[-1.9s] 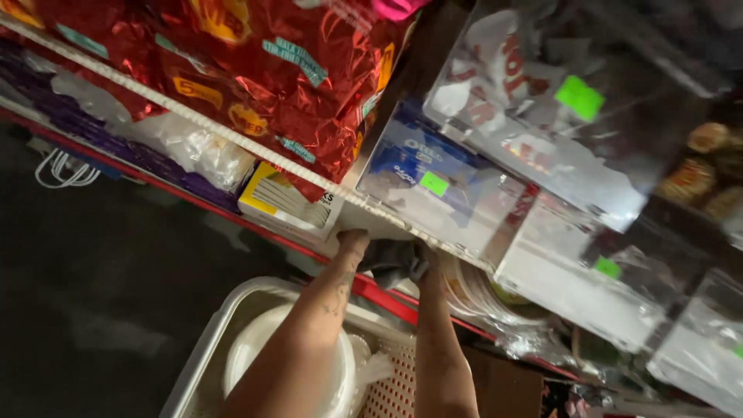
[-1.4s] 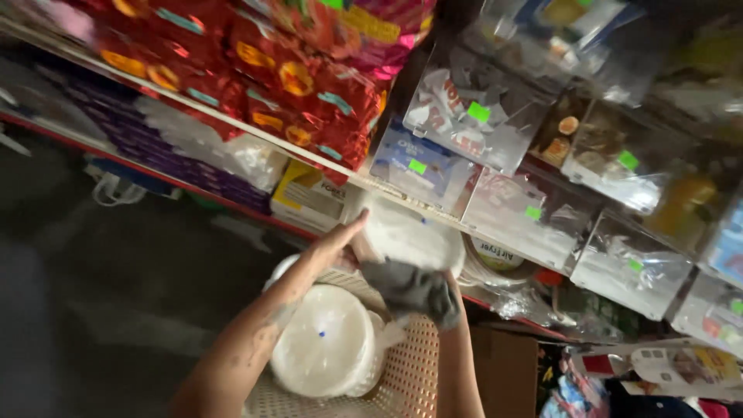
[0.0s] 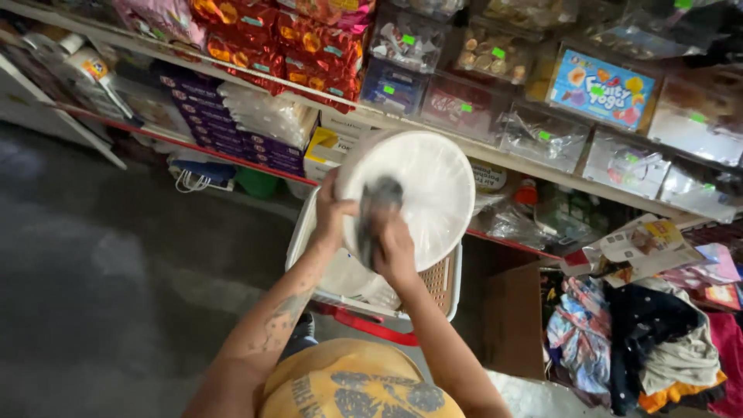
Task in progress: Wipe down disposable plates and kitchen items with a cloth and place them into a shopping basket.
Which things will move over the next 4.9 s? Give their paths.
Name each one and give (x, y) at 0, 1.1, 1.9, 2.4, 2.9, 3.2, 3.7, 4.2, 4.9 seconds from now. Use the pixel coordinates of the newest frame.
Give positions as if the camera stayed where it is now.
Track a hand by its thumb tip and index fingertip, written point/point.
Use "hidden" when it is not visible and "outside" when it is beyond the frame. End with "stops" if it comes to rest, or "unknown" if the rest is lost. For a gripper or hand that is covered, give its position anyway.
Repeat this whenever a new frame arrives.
wrapped pack of white disposable plates: (409, 197) (349, 181) (369, 184) (387, 219) (414, 204) (424, 205) (421, 172) (401, 177) (387, 218)
dark grey cloth: (378, 211) (369, 222) (350, 224) (476, 205) (474, 200) (472, 196) (469, 187) (426, 207) (425, 288)
left hand: (356, 210)/(348, 166) (308, 190)/(302, 146) (321, 191)/(317, 155) (328, 194)/(332, 185) (356, 201)/(359, 140) (380, 238)/(393, 181) (397, 204)/(390, 162) (384, 176)/(366, 151) (353, 254)/(381, 244)
right hand: (386, 228)/(383, 204) (365, 235)/(364, 226) (356, 239)/(351, 232) (518, 208)/(516, 197) (510, 207)/(512, 201) (502, 199)/(505, 194) (444, 194)/(453, 190) (419, 216)/(443, 191) (443, 238)/(432, 243)

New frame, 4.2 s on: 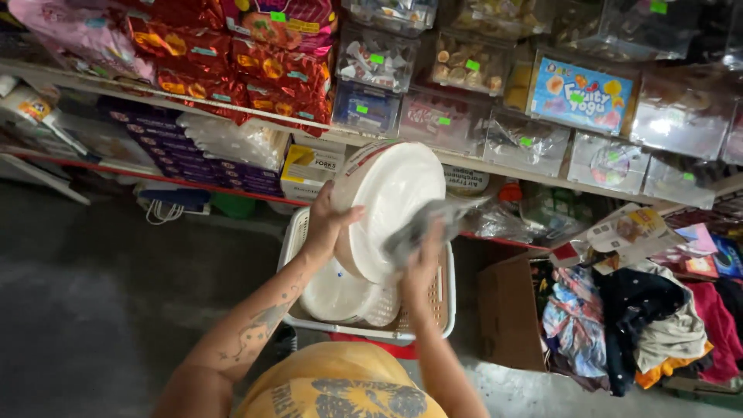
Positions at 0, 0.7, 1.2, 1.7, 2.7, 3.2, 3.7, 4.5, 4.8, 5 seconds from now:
wrapped pack of white disposable plates: (391, 209) (380, 240) (395, 207) (398, 225) (366, 207) (387, 228) (375, 227) (374, 217) (378, 224) (387, 208)
dark grey cloth: (418, 230) (426, 301) (423, 278) (395, 169) (389, 240) (360, 169) (438, 229) (431, 227) (437, 249) (424, 259)
left hand: (375, 212)/(353, 187) (351, 284)/(379, 271) (356, 212)/(333, 205) (346, 231)/(341, 197) (317, 219)/(313, 185) (338, 231)/(341, 192) (322, 229)/(323, 200) (335, 232)/(331, 235) (331, 220)/(316, 183) (335, 196)/(308, 179)
right hand: (413, 239)/(433, 212) (437, 251)/(427, 255) (434, 242)/(444, 239) (379, 187)/(387, 165) (408, 258)/(401, 248) (358, 190)/(356, 181) (433, 197)/(439, 197) (403, 241)/(421, 218) (430, 222)/(430, 223) (426, 232)/(426, 228)

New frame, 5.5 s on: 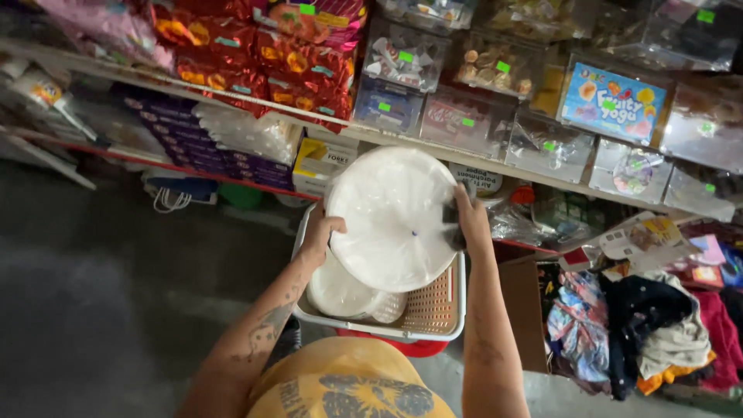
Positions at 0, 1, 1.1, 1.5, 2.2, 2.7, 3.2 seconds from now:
wrapped pack of white disposable plates: (392, 218) (395, 222) (401, 219) (422, 228) (390, 209) (395, 243) (398, 226)
dark grey cloth: (459, 216) (461, 257) (459, 256) (495, 233) (513, 226) (408, 315) (427, 293)
left hand: (344, 233)/(341, 204) (356, 224)/(346, 205) (365, 219)/(349, 198) (380, 222)/(371, 196) (360, 222)/(344, 225) (368, 247)/(353, 244) (368, 243)/(353, 229)
right hand: (454, 188)/(454, 200) (462, 248)/(453, 252) (462, 242)/(447, 241) (479, 237)/(486, 232) (508, 247)/(514, 221) (433, 274)/(423, 278) (438, 257)/(441, 247)

